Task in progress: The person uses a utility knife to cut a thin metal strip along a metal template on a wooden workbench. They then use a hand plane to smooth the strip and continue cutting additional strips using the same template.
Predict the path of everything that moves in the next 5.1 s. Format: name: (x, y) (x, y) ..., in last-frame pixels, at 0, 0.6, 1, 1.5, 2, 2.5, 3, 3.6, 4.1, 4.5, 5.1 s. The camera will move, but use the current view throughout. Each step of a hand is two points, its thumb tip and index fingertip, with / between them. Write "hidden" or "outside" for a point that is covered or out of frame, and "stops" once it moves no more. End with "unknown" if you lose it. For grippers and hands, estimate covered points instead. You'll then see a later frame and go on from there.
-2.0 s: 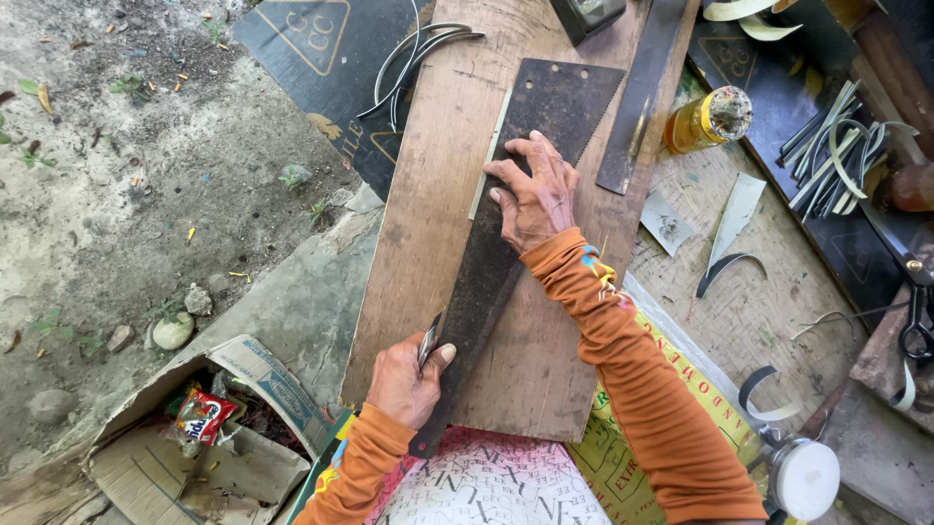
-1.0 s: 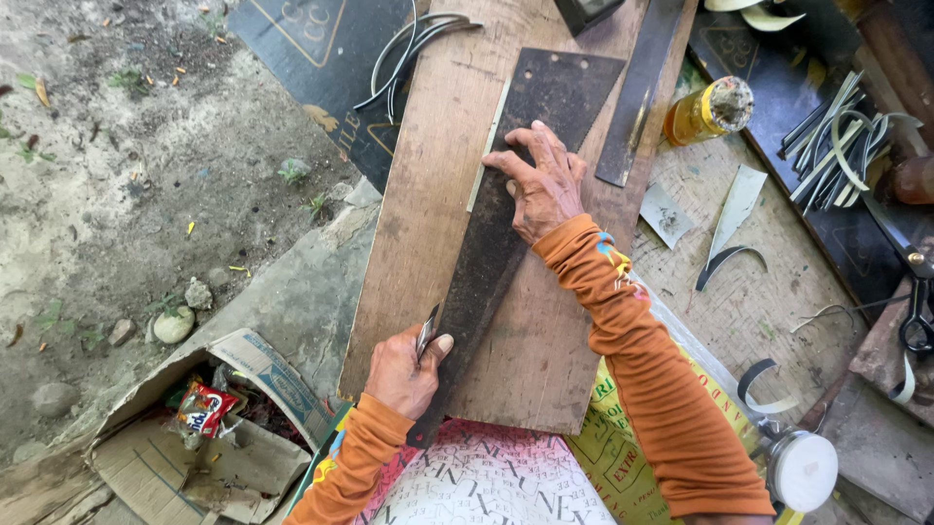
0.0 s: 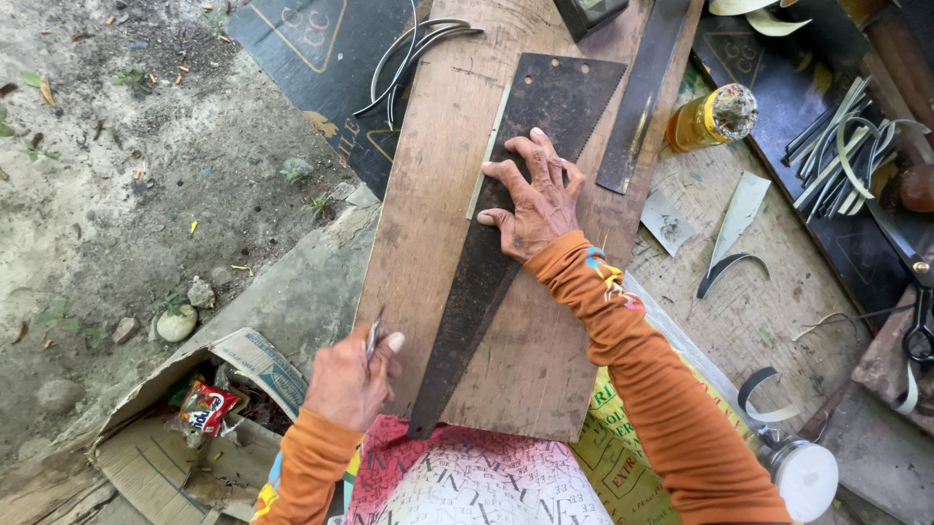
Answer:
metal utility knife: (372, 340) (447, 349) (425, 308) (466, 112) (491, 92) (488, 114) (496, 108) (497, 107) (491, 137) (480, 184) (477, 176)
left hand: (395, 346)/(390, 355) (463, 365)/(440, 311) (434, 305)/(440, 290) (465, 118)/(479, 114) (493, 93)/(499, 99) (490, 117)/(500, 119) (494, 108)/(500, 118) (493, 110)/(490, 103) (485, 152)/(487, 159) (476, 194)/(473, 198) (476, 181)/(479, 164)
right hand: (480, 222)/(488, 173) (485, 218)/(519, 106) (490, 223)/(526, 98) (488, 227)/(520, 96) (489, 223)/(519, 98) (491, 217)/(522, 93) (493, 218)/(516, 101) (501, 216)/(517, 100) (502, 217)/(518, 101) (502, 217)/(520, 102) (492, 221)/(518, 100)

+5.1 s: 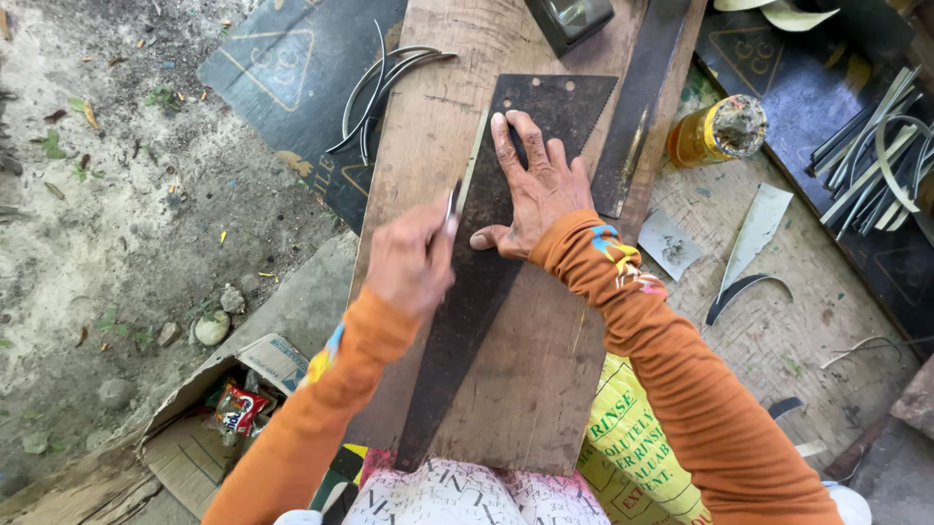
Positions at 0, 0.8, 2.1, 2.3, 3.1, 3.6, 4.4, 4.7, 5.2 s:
metal utility knife: (451, 211) (485, 121) (475, 165) (470, 186) (479, 121) (487, 114) (472, 169) (450, 263) (469, 143)
left hand: (449, 217)/(452, 198) (479, 132)/(477, 138) (471, 181)/(471, 185) (466, 207)/(465, 204) (472, 129)/(479, 138) (481, 124)/(476, 123) (474, 207)/(466, 193) (444, 287)/(442, 269) (465, 151)/(471, 156)

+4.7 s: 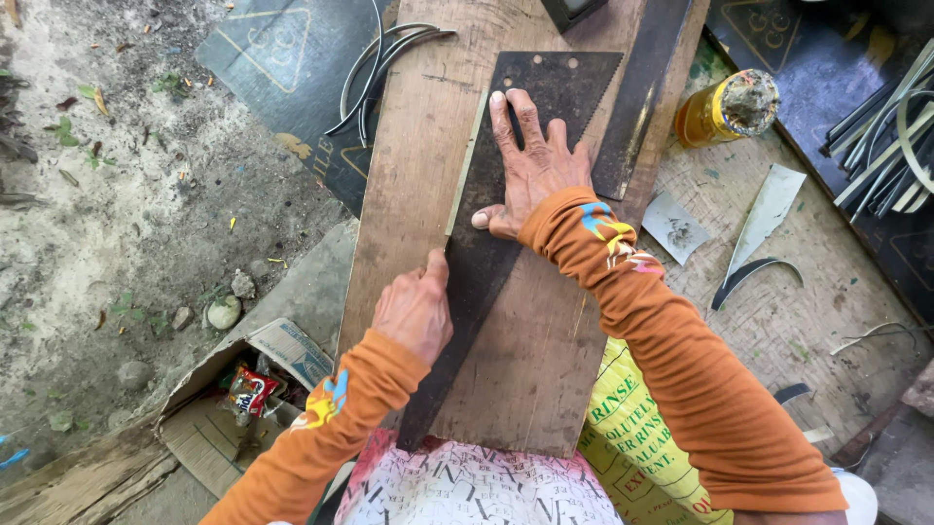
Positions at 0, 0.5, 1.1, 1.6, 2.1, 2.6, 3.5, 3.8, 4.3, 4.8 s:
metal utility knife: (444, 257) (458, 135) (478, 101) (472, 139) (452, 215) (418, 188) (480, 103) (480, 121) (420, 191) (427, 202)
left hand: (437, 282)/(436, 263) (454, 143)/(461, 147) (472, 120)/(469, 112) (469, 159)/(466, 155) (447, 247)/(447, 224) (414, 217)/(423, 197) (479, 130)/(471, 119) (473, 161)/(470, 144) (434, 199)/(432, 203) (449, 204)/(437, 184)

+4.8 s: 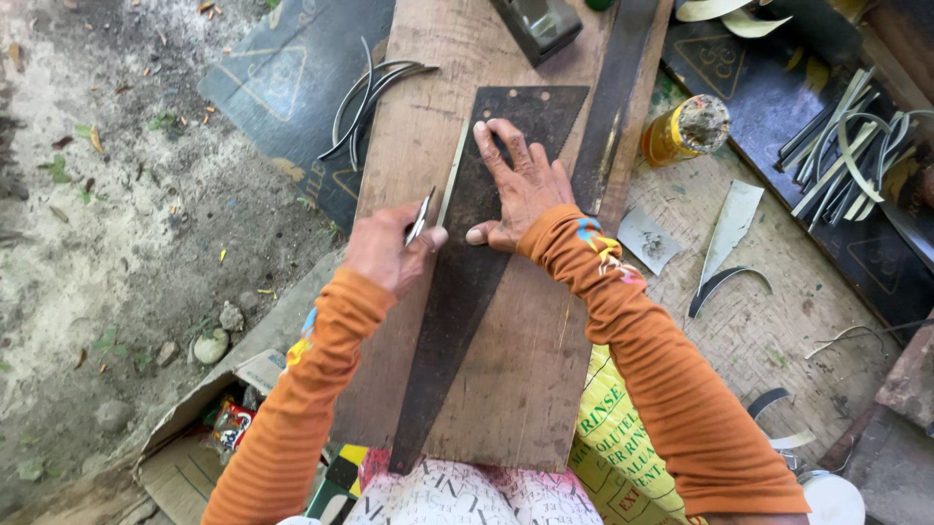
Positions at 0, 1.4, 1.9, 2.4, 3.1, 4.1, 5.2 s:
metal utility knife: (419, 222) (460, 156) (418, 203) (418, 203) (463, 139) (470, 129) (370, 226)
thin pale narrow strip: (450, 182) (450, 182) (450, 182) (450, 182) (450, 182) (450, 182) (279, 160)
left hand: (440, 224)/(428, 205) (458, 167)/(460, 168) (452, 213)/(418, 206) (439, 214)/(415, 210) (467, 144)/(470, 168) (475, 162)/(460, 137) (386, 232)/(361, 212)

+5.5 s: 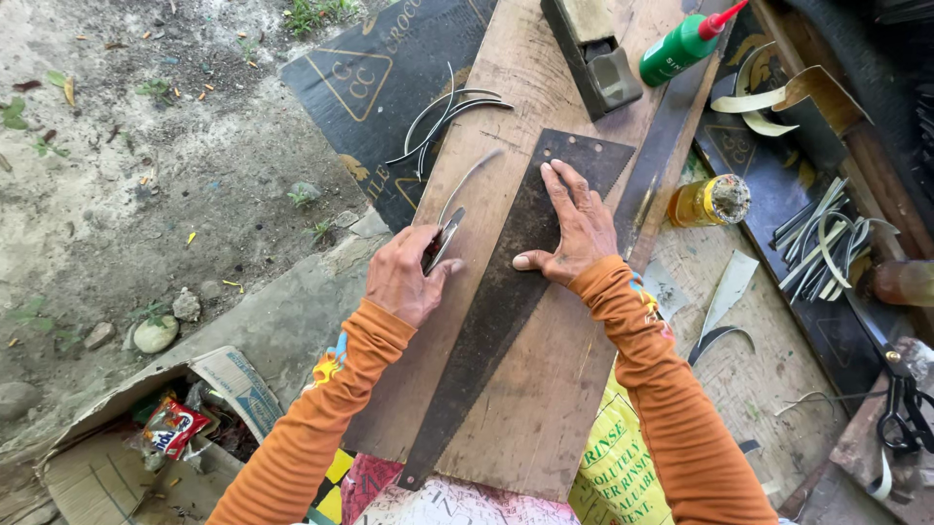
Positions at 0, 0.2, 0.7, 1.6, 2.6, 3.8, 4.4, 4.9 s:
dark tapered saw blade template: (509, 286) (509, 285) (512, 287) (511, 295) (541, 288) (521, 265) (520, 278) (470, 238)
metal utility knife: (442, 241) (450, 250) (449, 296) (449, 296) (488, 282) (460, 331) (430, 341) (419, 423)
bunch of thin curved strips: (444, 117) (444, 117) (444, 117) (478, 174) (817, 353) (916, 231) hidden hidden
narrow leftover strip: hidden hidden hidden hidden hidden hidden (571, 174) (524, 239)
left hand: (457, 264)/(439, 237) (463, 272)/(441, 256) (472, 181)/(430, 117) (462, 193)/(451, 182) (509, 297)/(507, 279) (500, 362)/(463, 310) (475, 346)/(458, 328) (411, 347)/(451, 344)
right hand: (518, 266)/(549, 164) (519, 265)/(549, 165) (522, 267)/(550, 166) (520, 268)/(556, 168) (815, 336)/(819, 324) (842, 175)/(849, 161) (708, 275)/(713, 273) (513, 262)/(538, 246)

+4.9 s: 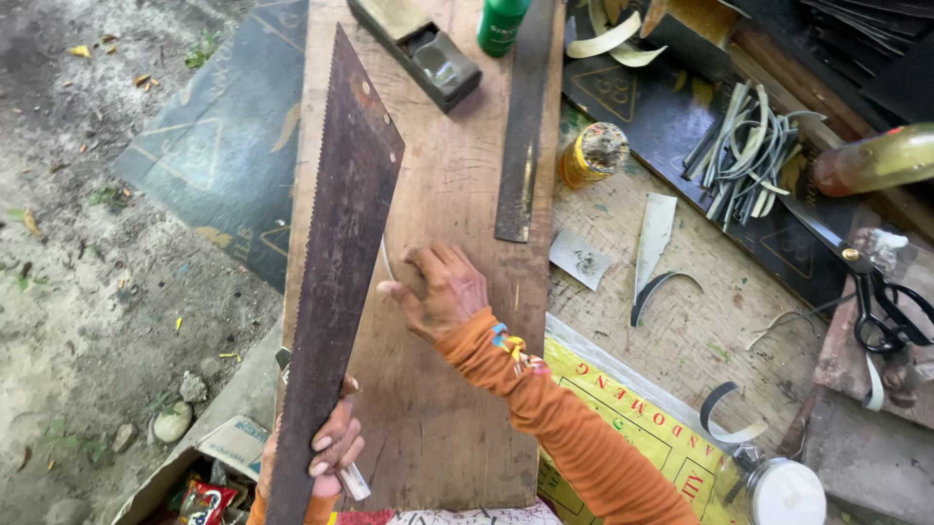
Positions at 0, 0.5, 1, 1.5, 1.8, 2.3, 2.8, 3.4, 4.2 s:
dark tapered saw blade template: (336, 277) (367, 310) (387, 289) (389, 289) (388, 287) (330, 264) (339, 305) (374, 322) (385, 342)
metal utility knife: (347, 474) (285, 395) (322, 365) (320, 364) (324, 371) (262, 394) (285, 413) (319, 416) (342, 399)
narrow leftover strip: (387, 262) (664, 297) hidden hidden hidden hidden hidden hidden hidden
wide curled cream and black strip: (636, 55) (636, 55) (662, 56) (704, 42) (653, 70) (377, 255) (375, 246) (358, 191) (341, 217)
left hand: (295, 408)/(350, 388) (313, 398)/(312, 384) (351, 368)/(341, 362) (349, 365)/(338, 356) (343, 380)/(329, 363) (276, 423)/(288, 403) (292, 444)/(307, 420) (328, 442)/(340, 428) (351, 420)/(336, 446)
right hand: (391, 286)/(412, 263) (678, 288)/(677, 276) (688, 90)/(687, 58) (753, 32)/(754, 13) (688, 134)/(702, 117) (388, 297)/(382, 295) (373, 299)/(370, 255) (398, 277)/(395, 242) (417, 306)/(404, 304)

